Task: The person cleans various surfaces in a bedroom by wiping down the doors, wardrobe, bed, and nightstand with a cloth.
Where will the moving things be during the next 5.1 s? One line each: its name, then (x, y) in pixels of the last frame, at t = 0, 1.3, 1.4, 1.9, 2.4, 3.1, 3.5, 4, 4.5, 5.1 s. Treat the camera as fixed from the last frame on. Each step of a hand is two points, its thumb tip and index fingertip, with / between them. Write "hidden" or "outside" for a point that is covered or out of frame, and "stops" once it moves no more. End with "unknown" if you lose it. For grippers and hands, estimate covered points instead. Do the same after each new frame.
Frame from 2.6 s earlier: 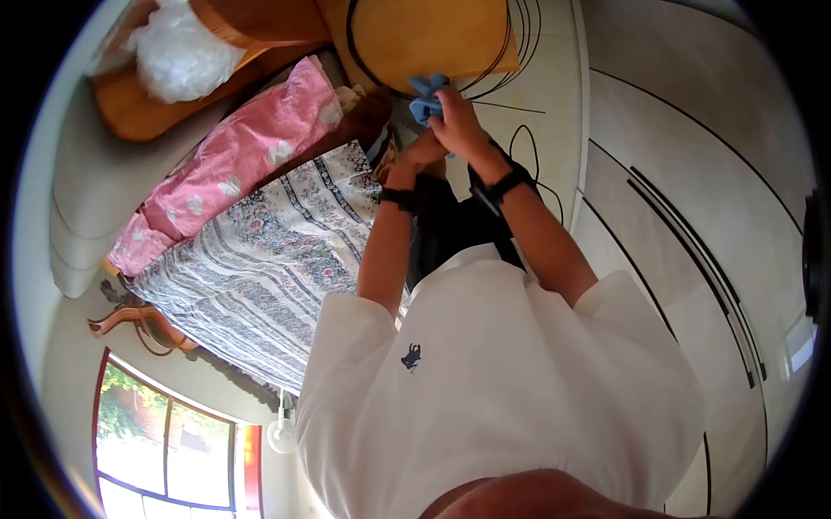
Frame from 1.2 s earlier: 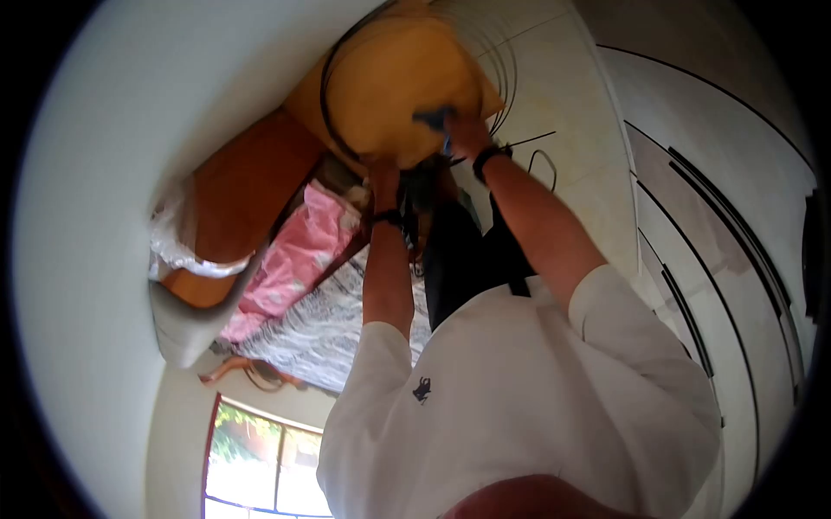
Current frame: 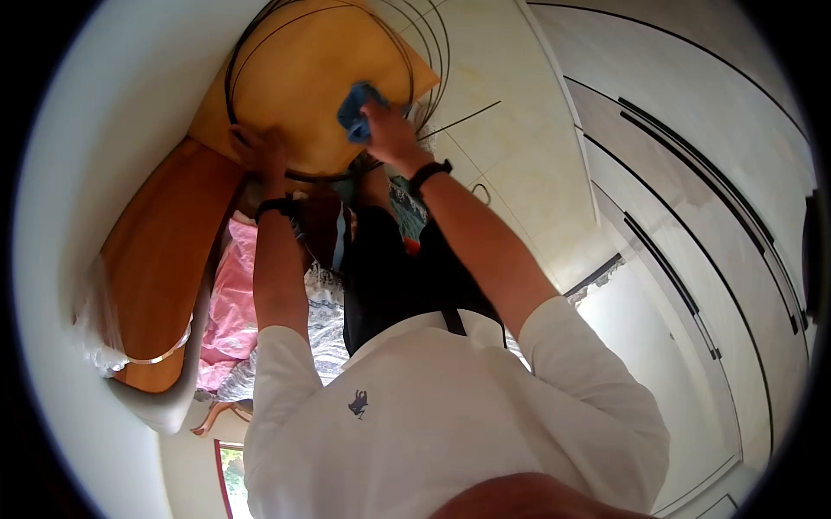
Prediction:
blue cleaning cloth: (358, 110) (671, 220) (683, 218) (787, 312) (793, 317) (761, 263) (785, 311) (798, 308) (768, 257) (773, 268)
left hand: (271, 123)/(234, 119) (711, 227)/(703, 206) (726, 220)/(716, 201) unknown
right hand: (371, 135)/(363, 108) (651, 225)/(643, 215) (666, 227)/(656, 212) (769, 320)/(773, 307) (793, 312)/(789, 315) (767, 265)/(765, 267) (786, 305)/(785, 308) (801, 301)/(799, 305) (778, 251)/(778, 256) (778, 259)/(778, 264)

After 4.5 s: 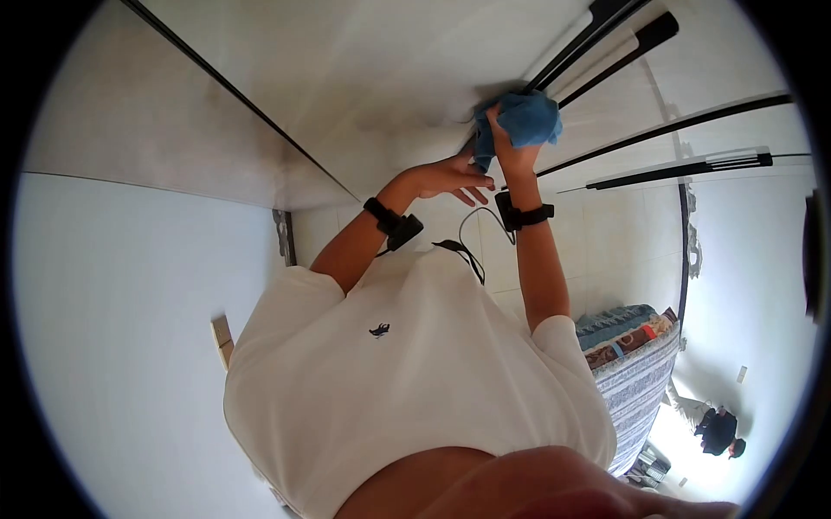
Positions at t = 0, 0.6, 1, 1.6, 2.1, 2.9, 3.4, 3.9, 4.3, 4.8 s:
blue cleaning cloth: (519, 121) (530, 113) (557, 114) (522, 102) outside (119, 20) hidden outside outside (657, 13)
left hand: (489, 179)/(489, 157) (484, 157)/(486, 120) (528, 129)/(540, 84) (503, 144)/(505, 101) unknown
right hand: (491, 105)/(499, 107) (496, 116)/(511, 109) (539, 107)/(552, 93) (513, 133)/(518, 123) (597, 29)/outside (150, 53)/(114, 43) unknown

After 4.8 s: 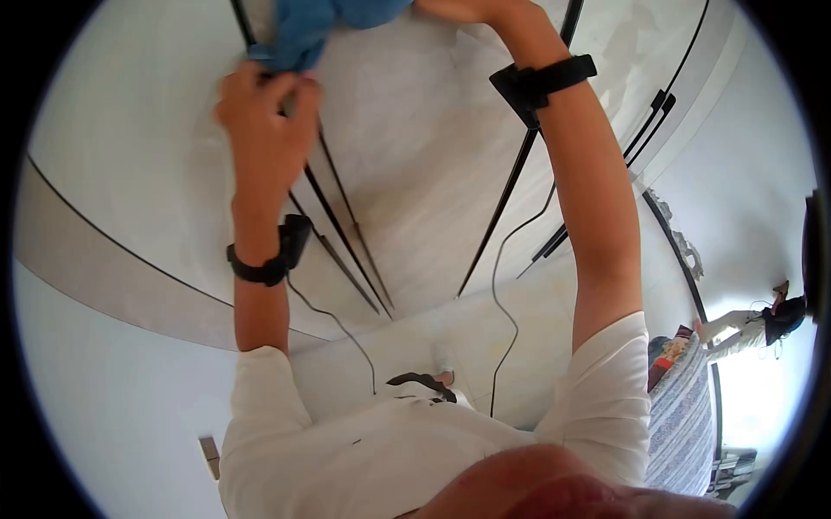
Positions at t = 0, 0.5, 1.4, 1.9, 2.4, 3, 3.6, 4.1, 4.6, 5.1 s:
blue cleaning cloth: (318, 21) (415, 85) (494, 156) (462, 205) (559, 124) (636, 104) (607, 154) (638, 108) (607, 154) (637, 133)
left hand: (312, 79)/(299, 66) (479, 38)/outside (451, 165)/(476, 173) (461, 197)/(466, 202) (581, 130)/(581, 125) (652, 115)/(648, 111) (618, 162)/(616, 153) (664, 129)/(656, 122) (618, 163)/(612, 154) (650, 142)/(649, 136)
right hand: outside (510, 22)/(497, 15) (496, 169)/(498, 155) (483, 225)/(487, 218) (562, 176)/(550, 182) (646, 123)/(646, 121) (610, 165)/(618, 164) (646, 123)/(650, 122) (609, 166)/(618, 161) (636, 140)/(642, 133)

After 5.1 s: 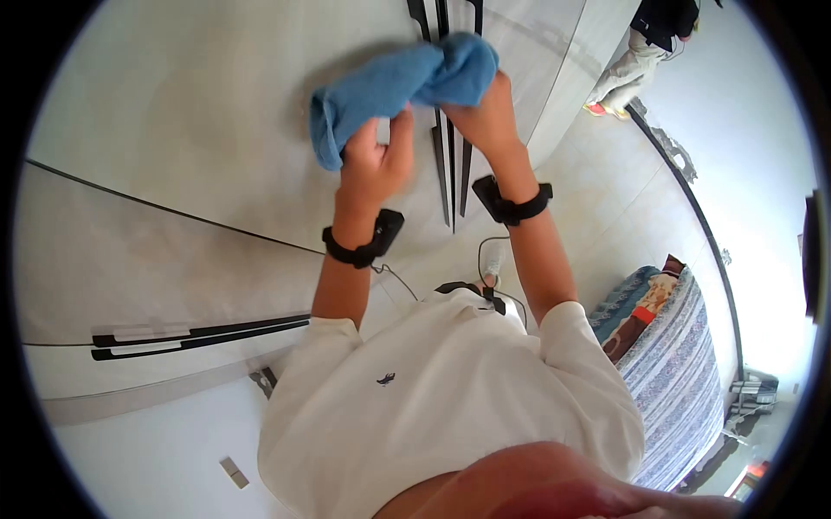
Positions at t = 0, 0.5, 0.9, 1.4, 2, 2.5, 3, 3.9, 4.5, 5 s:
blue cleaning cloth: (400, 84) (419, 131) (449, 166) (440, 50) (469, 106) (479, 63) (486, 80) (579, 2) outside outside
left hand: (411, 102)/(403, 91) (418, 139)/(420, 127) (451, 179)/(447, 164) (484, 87)/(470, 53) (485, 156)/(471, 125) (481, 92)/(472, 87) (490, 102)/(475, 105) outside (611, 1)/outside outside
right hand: (434, 83)/(443, 64) (444, 146)/(441, 134) (477, 168)/(475, 166) (464, 16)/(473, 6) (466, 109)/(481, 105) (487, 83)/(491, 75) (513, 92)/(516, 91) (606, 35)/(594, 33) (611, 10)/outside (602, 34)/(600, 30)

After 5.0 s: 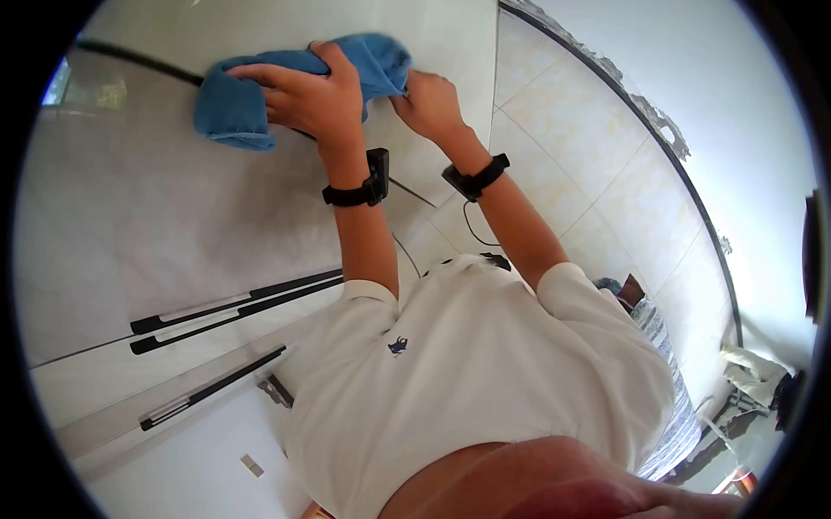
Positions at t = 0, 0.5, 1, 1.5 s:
blue cleaning cloth: (299, 75) (486, 50) (521, 98) (385, 22)
left hand: (322, 40)/(230, 68) (480, 19)/outside (501, 89)/(483, 105) (398, 77)/(438, 59)
right hand: (389, 91)/(391, 79) (542, 95)/(509, 102) (541, 78)/(530, 95) (403, 89)/(407, 68)

